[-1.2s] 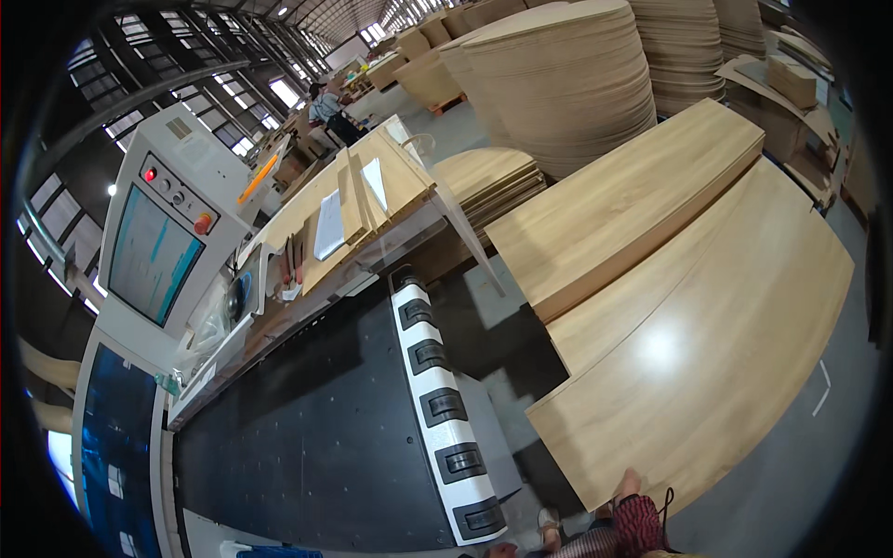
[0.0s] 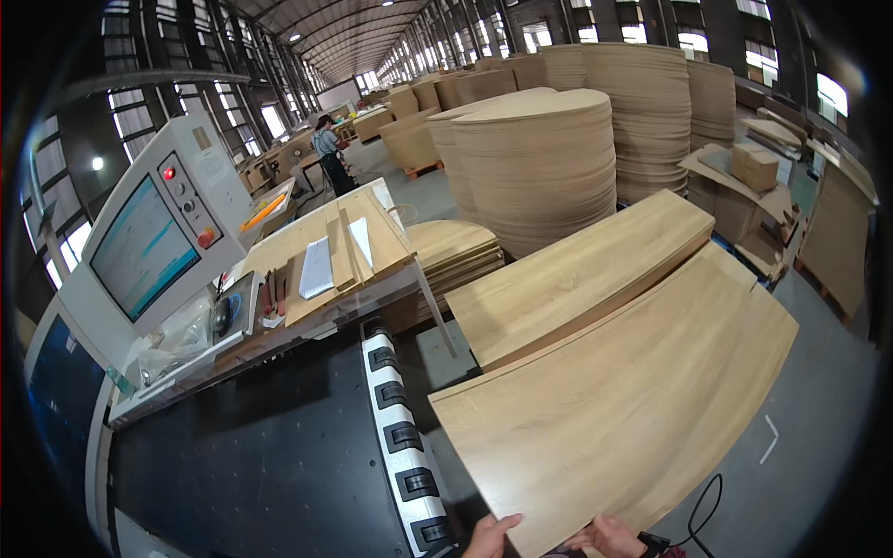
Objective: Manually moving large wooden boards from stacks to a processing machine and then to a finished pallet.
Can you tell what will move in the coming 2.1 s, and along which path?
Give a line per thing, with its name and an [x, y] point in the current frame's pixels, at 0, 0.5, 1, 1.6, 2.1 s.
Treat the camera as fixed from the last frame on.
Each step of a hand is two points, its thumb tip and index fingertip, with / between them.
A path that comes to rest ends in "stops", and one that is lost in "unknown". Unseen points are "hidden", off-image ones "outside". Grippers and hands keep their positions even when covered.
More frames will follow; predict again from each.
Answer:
curved light wooden board: [625, 402] [483, 444] [256, 500] [263, 485] [208, 473]
left hand: [515, 518]/[520, 508] [354, 514]/[368, 512] [185, 511]/[195, 509] [242, 530]/[233, 513] [196, 511]/[191, 501]
right hand: [595, 520]/[577, 526] [502, 530]/[511, 492] outside/[294, 532] [266, 555]/[262, 521] [201, 522]/[193, 502]

